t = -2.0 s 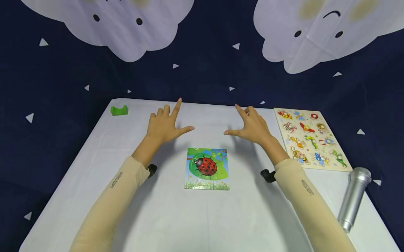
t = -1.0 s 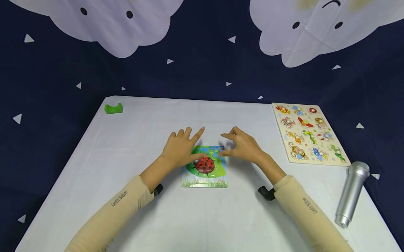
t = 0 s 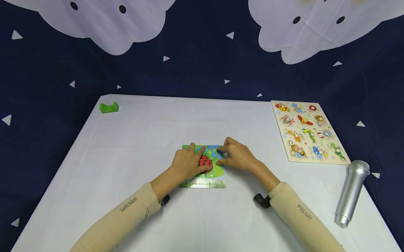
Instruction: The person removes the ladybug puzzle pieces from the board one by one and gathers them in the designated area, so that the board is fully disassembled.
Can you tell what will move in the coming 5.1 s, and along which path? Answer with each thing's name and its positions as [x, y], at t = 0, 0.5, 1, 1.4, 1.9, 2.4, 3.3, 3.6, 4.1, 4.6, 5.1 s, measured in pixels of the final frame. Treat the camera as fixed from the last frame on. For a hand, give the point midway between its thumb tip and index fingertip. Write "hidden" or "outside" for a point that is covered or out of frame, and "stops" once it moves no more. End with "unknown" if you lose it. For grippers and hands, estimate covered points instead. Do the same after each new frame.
blue and green corner puzzle piece: [215, 154] [215, 154] [215, 154] [215, 154] [214, 153] [214, 152] [248, 148] [264, 148] [275, 151] stops
right hand: [218, 157] [218, 157] [217, 157] [217, 156] [217, 156] [216, 157] [250, 150] [266, 150] [277, 154] [278, 154] [250, 151]

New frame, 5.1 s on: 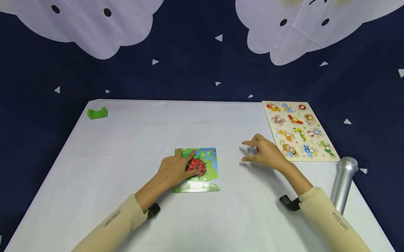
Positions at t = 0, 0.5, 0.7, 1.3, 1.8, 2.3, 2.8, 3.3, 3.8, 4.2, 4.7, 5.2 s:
left hand: [198, 162] [190, 161] stops
right hand: [243, 152] [205, 157] [201, 157] [199, 157] [200, 158] [200, 158] [200, 158] [199, 160] [200, 161] [199, 158] [198, 158] [195, 163]

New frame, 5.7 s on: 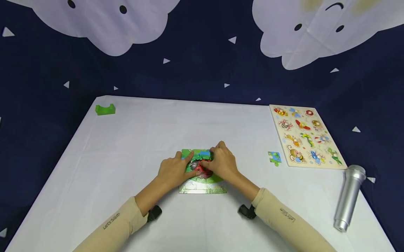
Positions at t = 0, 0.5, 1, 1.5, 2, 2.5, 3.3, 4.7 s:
blue, green and red edge puzzle piece: [204, 155] [230, 151] [250, 152] [255, 154] stops
left hand: [197, 163] [197, 163] [197, 163] [197, 163] [197, 163] [189, 161] stops
right hand: [207, 158] [231, 152] [252, 152] [258, 155] [254, 151] [209, 156] [195, 160] [194, 158]

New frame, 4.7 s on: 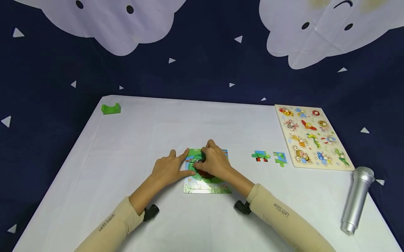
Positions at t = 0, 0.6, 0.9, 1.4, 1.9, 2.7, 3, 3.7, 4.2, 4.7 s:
green corner puzzle piece with ladybug eye: [196, 156] [231, 153] [240, 153] stops
red and light green puzzle piece: [218, 170] [218, 170] [218, 170] [218, 170] [218, 170] [218, 170] [218, 169] [219, 168] [218, 169] [252, 170]
left hand: [193, 161] [193, 162] [193, 162] [193, 162] [199, 163] [211, 178] stops
right hand: [199, 158] [233, 155] [243, 155] [244, 155] [223, 168] [223, 172] [222, 172] [216, 170] [218, 170] [248, 171]

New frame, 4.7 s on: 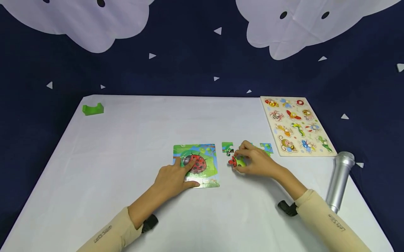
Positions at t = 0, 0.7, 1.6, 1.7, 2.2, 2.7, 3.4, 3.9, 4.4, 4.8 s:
red and light green puzzle piece: [237, 162] [272, 164] [269, 163] stops
red puzzle piece with black spots: [196, 166] [196, 166] [196, 166] [196, 166] [196, 166] [196, 166] [193, 164] [195, 163] [231, 162] [249, 162]
left hand: [198, 173] [197, 174] [194, 170] [191, 170] [187, 172] stops
right hand: [235, 164] [270, 165] [249, 162] [240, 162] [202, 165] [197, 163] [195, 166] [197, 164] [231, 163] [249, 163]

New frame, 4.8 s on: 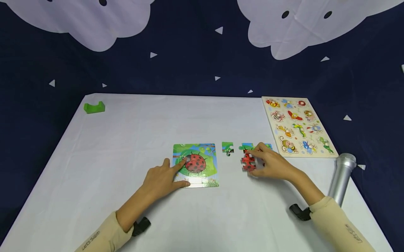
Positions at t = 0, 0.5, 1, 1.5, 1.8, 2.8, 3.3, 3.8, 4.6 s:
left hand: [188, 173] [188, 172] [187, 172] [181, 170] [178, 170] stops
right hand: [249, 163] [252, 164] [221, 163] [190, 165] [181, 164] [177, 165] stops

